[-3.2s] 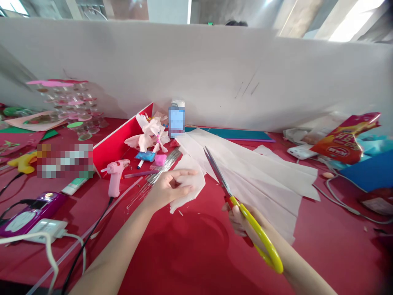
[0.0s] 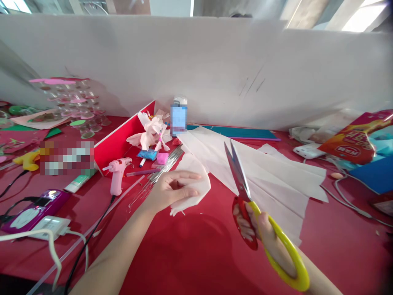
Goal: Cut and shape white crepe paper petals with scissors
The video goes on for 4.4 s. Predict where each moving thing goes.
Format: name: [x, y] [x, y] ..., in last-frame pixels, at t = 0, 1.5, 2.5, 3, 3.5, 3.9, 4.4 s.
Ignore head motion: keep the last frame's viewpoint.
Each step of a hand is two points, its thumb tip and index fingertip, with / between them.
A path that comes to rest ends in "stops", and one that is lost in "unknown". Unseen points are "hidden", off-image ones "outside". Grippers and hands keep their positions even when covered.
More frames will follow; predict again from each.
scissors with yellow and red handles: [246, 199] [221, 199] [224, 200] [226, 201] stops
white crepe paper petal piece: [193, 184] [183, 172] [187, 175] [190, 181] [191, 183] stops
left hand: [197, 193]/[199, 180] [189, 173]/[186, 162] [192, 176]/[194, 173] [197, 179]/[197, 172] [198, 181]/[198, 173] stops
right hand: [256, 205]/[237, 218] [239, 194]/[215, 222] unknown

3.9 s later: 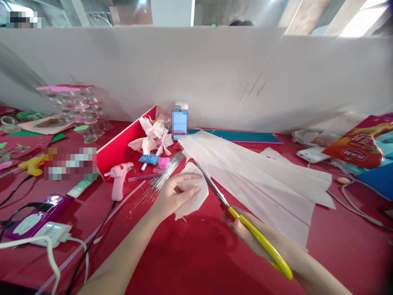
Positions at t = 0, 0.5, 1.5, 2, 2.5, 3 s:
white crepe paper petal piece: [192, 189] [192, 191] [194, 202] stops
left hand: [199, 187]/[200, 179] [198, 187]/[198, 181] [202, 198]/[203, 188] [205, 192]/[204, 182] stops

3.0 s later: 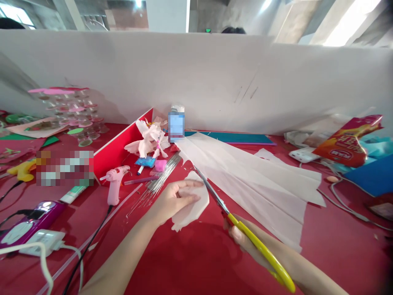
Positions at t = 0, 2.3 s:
scissors with yellow and red handles: [228, 215] [244, 183]
white crepe paper petal piece: [192, 201] [182, 179]
left hand: [201, 196]/[201, 186] [188, 182]/[182, 165]
right hand: [229, 231]/[239, 243] [236, 191]/[247, 188]

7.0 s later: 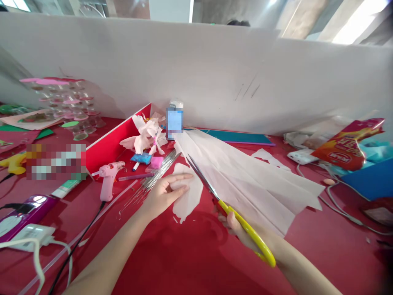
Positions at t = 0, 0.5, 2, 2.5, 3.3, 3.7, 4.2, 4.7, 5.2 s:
scissors with yellow and red handles: [221, 203] [222, 205] hidden hidden [240, 182] stops
white crepe paper petal piece: [187, 190] [189, 193] [189, 196] [188, 194] [175, 174] [168, 170] [168, 170] [169, 171] [188, 182]
left hand: [189, 186]/[191, 177] [192, 190]/[195, 180] [191, 191]/[194, 178] [190, 189]/[193, 177] [181, 179]/[177, 164] [174, 174]/[172, 162] [168, 174]/[169, 161] [170, 174]/[172, 162] [183, 181]/[192, 178]

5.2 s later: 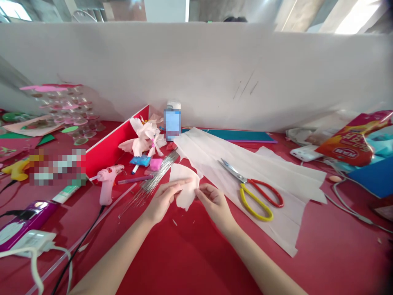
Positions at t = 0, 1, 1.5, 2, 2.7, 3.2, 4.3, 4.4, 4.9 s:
white crepe paper petal piece: [185, 184] [155, 170] [149, 167] [115, 166] [177, 165] [186, 147] [196, 189] [196, 188] [200, 185]
left hand: [181, 184]/[190, 180] [156, 169]/[159, 162] [150, 167]/[153, 158] [118, 169]/[123, 158] [177, 168]/[183, 160] [184, 146]/[191, 137] [196, 186]/[197, 176] [195, 185]/[198, 178] [201, 187]/[202, 190]
right hand: [194, 189]/[192, 194] [166, 208]/[170, 185] [176, 218]/[183, 195] [134, 244]/[130, 230] outside/[111, 269] [111, 278]/[108, 265] [202, 190]/[203, 196] [204, 189]/[205, 196] [209, 195]/[207, 188]

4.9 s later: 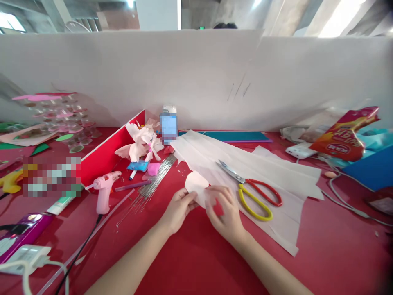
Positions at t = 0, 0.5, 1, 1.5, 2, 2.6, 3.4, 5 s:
white crepe paper petal piece: [198, 188] [204, 204] [203, 205] [204, 205] [206, 204] [207, 202] [198, 190] [184, 181]
left hand: [200, 190]/[200, 193] [196, 193]/[201, 204] [194, 198]/[194, 191] [194, 199]/[195, 192] [199, 203]/[202, 196] [200, 203]/[205, 199] [194, 198]/[201, 191] [187, 186]/[190, 182]
right hand: [208, 198]/[205, 191] [207, 193]/[204, 193] [206, 194]/[204, 193] [208, 194]/[205, 193] [208, 193]/[205, 192] [203, 195]/[204, 203] [204, 200]/[207, 204] [247, 190]/[254, 186]

